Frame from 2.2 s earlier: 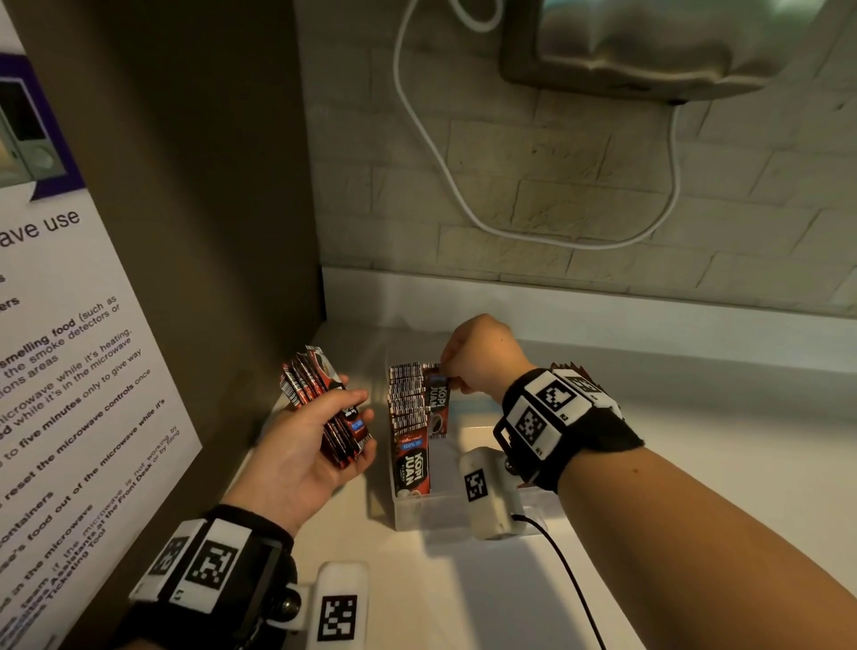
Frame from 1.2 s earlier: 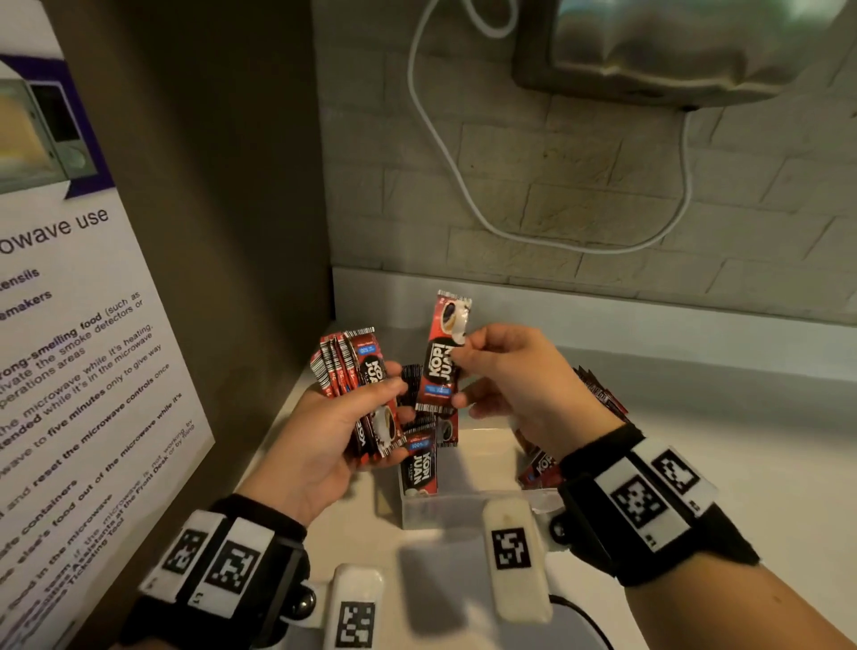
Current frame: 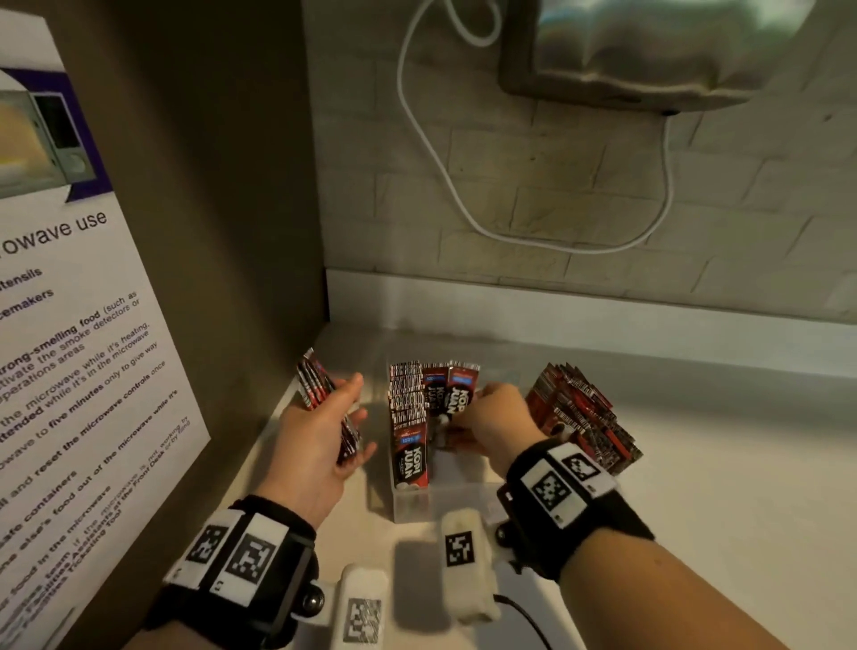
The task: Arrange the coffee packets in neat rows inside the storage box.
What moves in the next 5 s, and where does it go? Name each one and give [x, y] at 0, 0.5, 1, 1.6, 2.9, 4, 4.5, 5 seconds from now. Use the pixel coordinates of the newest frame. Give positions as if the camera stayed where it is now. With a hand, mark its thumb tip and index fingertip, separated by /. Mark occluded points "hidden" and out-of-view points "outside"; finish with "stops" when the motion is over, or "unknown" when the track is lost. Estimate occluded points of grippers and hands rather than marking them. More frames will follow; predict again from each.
bunch of red coffee packets: [327, 402] [349, 427] [348, 428] [328, 378] [351, 445] [347, 394] [358, 393] [342, 396]
red and black coffee packet: [459, 397] [447, 397] [439, 398] [439, 403] hidden hidden hidden hidden
red and black coffee packet: hidden hidden hidden [350, 370] [439, 401] [436, 404] hidden hidden
red and black coffee packet: hidden hidden hidden hidden hidden [374, 395] [436, 405] [445, 396]
left hand: [364, 377]/[359, 378] [387, 415]/[387, 410] [386, 416]/[386, 411] [360, 377]/[366, 364] [389, 428]/[391, 428] [382, 377]/[384, 368] [411, 374]/[409, 368] [372, 358]/[376, 372]
right hand: [457, 419]/[452, 408] [444, 421]/[445, 411] [428, 410]/[448, 411] [451, 369]/[463, 367] [434, 427]/[447, 419] [428, 377]/[444, 380] [438, 408]/[420, 388] [447, 402]/[449, 401]

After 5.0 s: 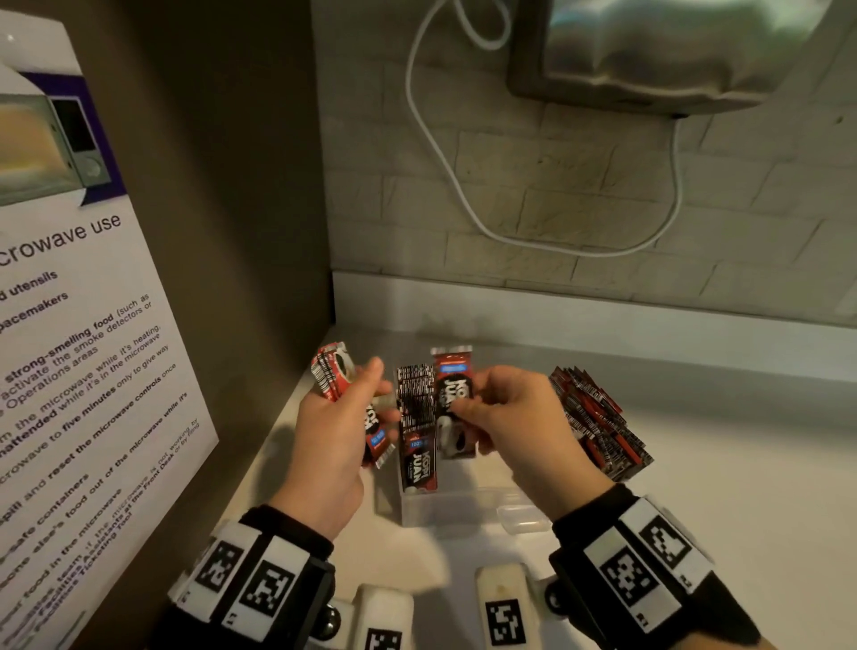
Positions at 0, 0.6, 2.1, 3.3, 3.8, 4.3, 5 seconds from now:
bunch of red coffee packets: [351, 399] [365, 452] [397, 417] [352, 446] [367, 469] [365, 469] [356, 443]
red and black coffee packet: hidden hidden [445, 404] [477, 407] [459, 412] stops
left hand: [381, 361]/[385, 376] [396, 414]/[407, 423] [437, 381]/[442, 384] [366, 392]/[376, 402] [394, 421]/[402, 431] [392, 421]/[399, 431] [357, 393]/[370, 403]
right hand: [456, 406]/[458, 405] [450, 418]/[456, 412] [442, 411]/[450, 405] [478, 429]/[466, 408] [454, 431]/[454, 414] [450, 424]/[461, 407] [448, 441]/[459, 421]

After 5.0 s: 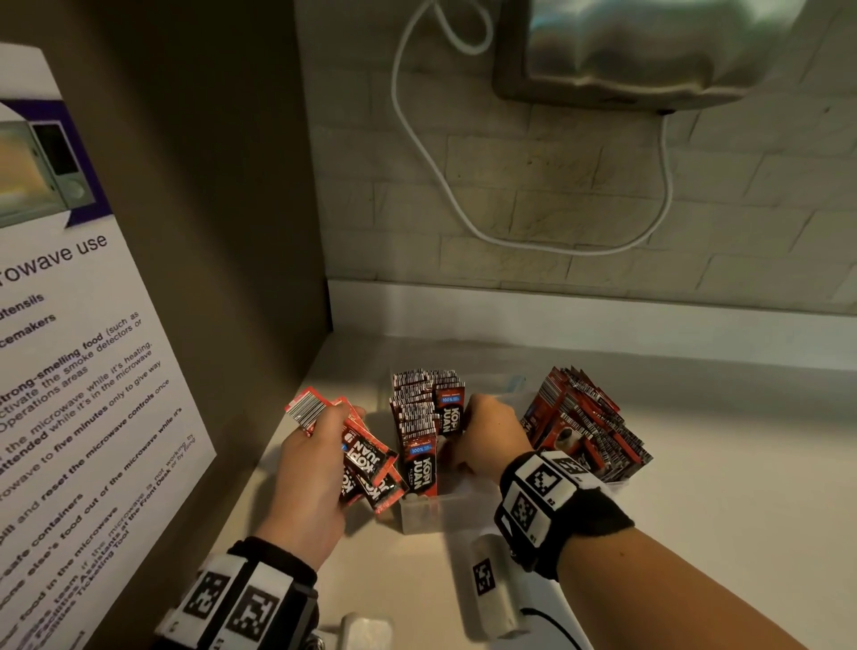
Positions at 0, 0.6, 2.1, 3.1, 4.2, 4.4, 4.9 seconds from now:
bunch of red coffee packets: [354, 452] [355, 454] [390, 438] [348, 453] [372, 484] stops
red and black coffee packet: hidden hidden [417, 448] [473, 400] [453, 419] stops
left hand: [353, 401]/[367, 411] [357, 403]/[373, 414] [423, 390]/[436, 395] [351, 386]/[364, 410] [388, 421]/[390, 450] stops
right hand: [447, 445]/[458, 425] [451, 430]/[454, 422] [413, 427]/[411, 406] [481, 410]/[475, 407] [443, 442]/[456, 427] [443, 443]/[456, 429] [449, 431]/[454, 433]

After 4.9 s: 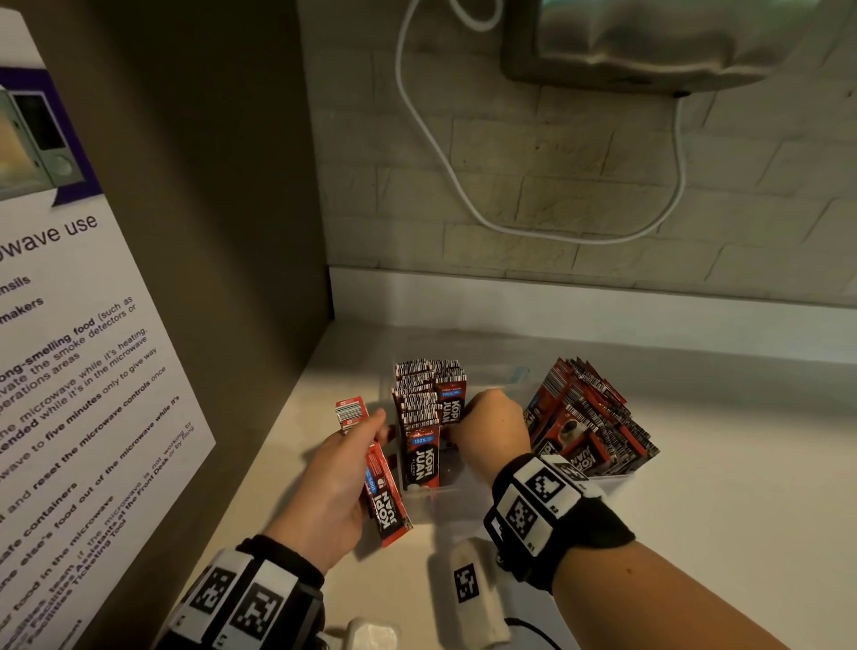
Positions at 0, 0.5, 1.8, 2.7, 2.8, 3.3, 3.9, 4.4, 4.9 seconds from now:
bunch of red coffee packets: [375, 474] [346, 443] [352, 426] [363, 460] [364, 459] hidden hidden hidden hidden
red and black coffee packet: hidden hidden [498, 373] [454, 419] [454, 419] [454, 419] hidden hidden hidden
red and black coffee packet: hidden hidden hidden hidden hidden [327, 425] [447, 388] [465, 438] [471, 415]
left hand: [391, 410]/[392, 439] [342, 385]/[364, 409] [367, 372]/[381, 394] [398, 439]/[403, 438] [397, 440]/[403, 438] [314, 387]/[340, 404] [423, 420]/[424, 395] [443, 403]/[444, 383] [377, 392]/[413, 406]
right hand: [452, 422]/[456, 424] [466, 405]/[485, 390] [500, 378]/[496, 370] [459, 424]/[469, 415] [460, 425]/[471, 414] [473, 371]/[489, 369] [471, 375]/[481, 370] [457, 478]/[459, 470] [475, 429]/[479, 419]

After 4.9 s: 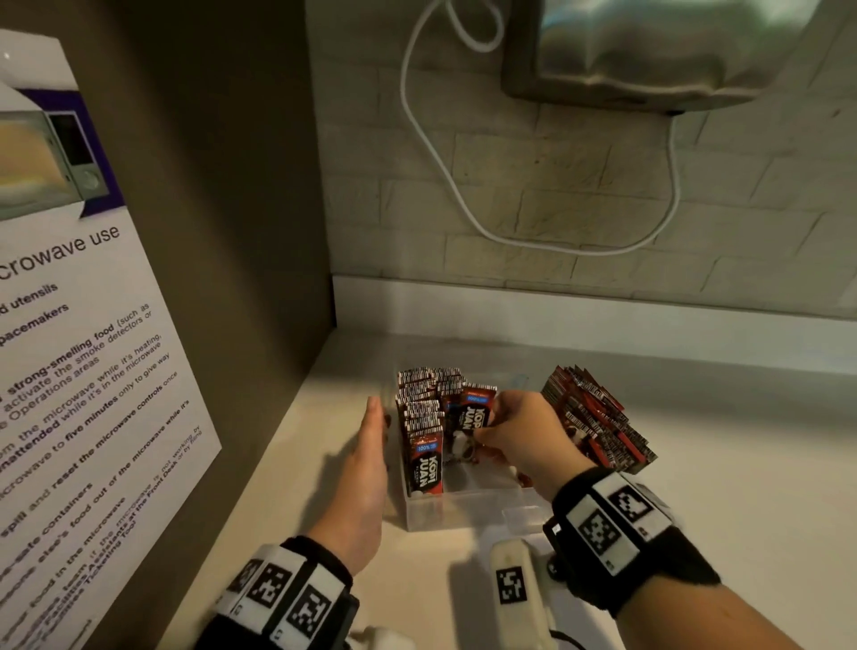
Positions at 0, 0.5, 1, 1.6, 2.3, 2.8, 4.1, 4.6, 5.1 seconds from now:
red and black coffee packet: [471, 422] [458, 430] [456, 431] [455, 432] [456, 422] stops
bunch of red coffee packets: hidden hidden hidden hidden [568, 405] [572, 415] [558, 407] [551, 406] [542, 392]
left hand: [380, 398]/[415, 412] [396, 409]/[444, 414] [398, 411]/[441, 418] [396, 401]/[415, 399] [608, 479]/[531, 378] [600, 474]/[541, 397] [562, 432]/[556, 404] [561, 439]/[558, 404] [560, 412]/[549, 383]
right hand: [476, 435]/[479, 426] [467, 443]/[477, 436] [456, 438]/[470, 435] [459, 428]/[480, 420] [603, 467]/[568, 348] [603, 496]/[553, 358] [577, 452]/[550, 383] [572, 444]/[550, 385] [578, 408]/[565, 350]

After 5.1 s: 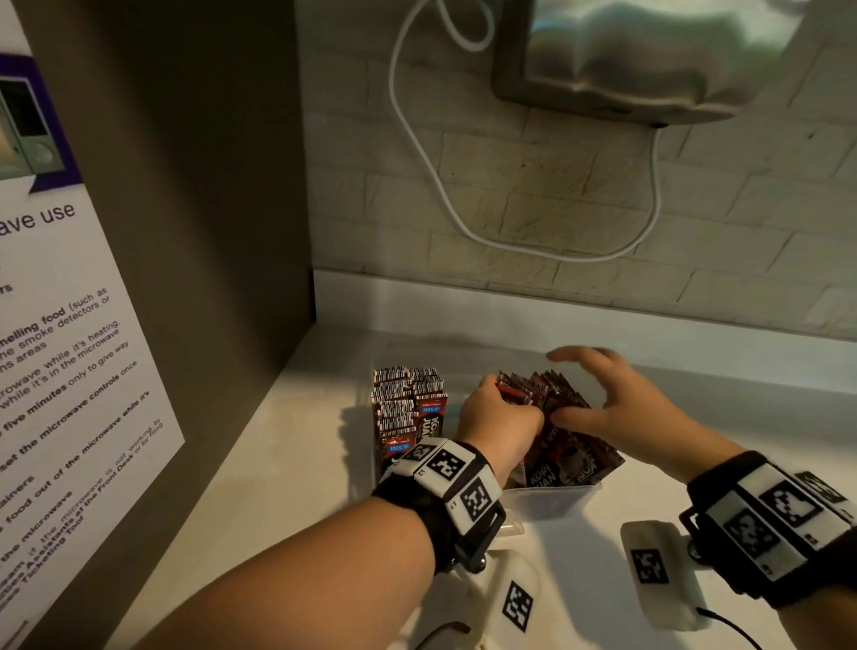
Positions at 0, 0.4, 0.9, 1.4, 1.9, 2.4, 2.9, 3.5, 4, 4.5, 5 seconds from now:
bunch of red coffee packets: [517, 395] [482, 363] [461, 371] [408, 396] [374, 361] [343, 366] [374, 374] [286, 420] [300, 435] [290, 388] [360, 402]
red and black coffee packet: hidden hidden [492, 386] [472, 384] [439, 399] [464, 324] [429, 385] [433, 439] [424, 436] [423, 445] [423, 445]
red and black coffee packet: hidden hidden hidden [429, 405] [394, 372] [356, 375] hidden hidden hidden [317, 395] [427, 403]
left hand: [534, 416]/[525, 386] [524, 348]/[509, 352] [498, 349]/[523, 356] [463, 374]/[469, 374] [441, 366]/[418, 347] [404, 359]/[379, 348] [435, 410]/[414, 383] [323, 382]/[321, 396] [346, 406]/[334, 415] [322, 375]/[331, 372] [410, 420]/[414, 404]
right hand: [551, 413]/[542, 354] [484, 441]/[489, 354] [488, 398]/[453, 397] [459, 376]/[460, 355] [463, 415]/[451, 402] [511, 324]/[511, 324] [432, 364]/[436, 365] [452, 423]/[457, 424] [441, 421]/[447, 422] [454, 390]/[465, 398] [443, 355]/[451, 363]

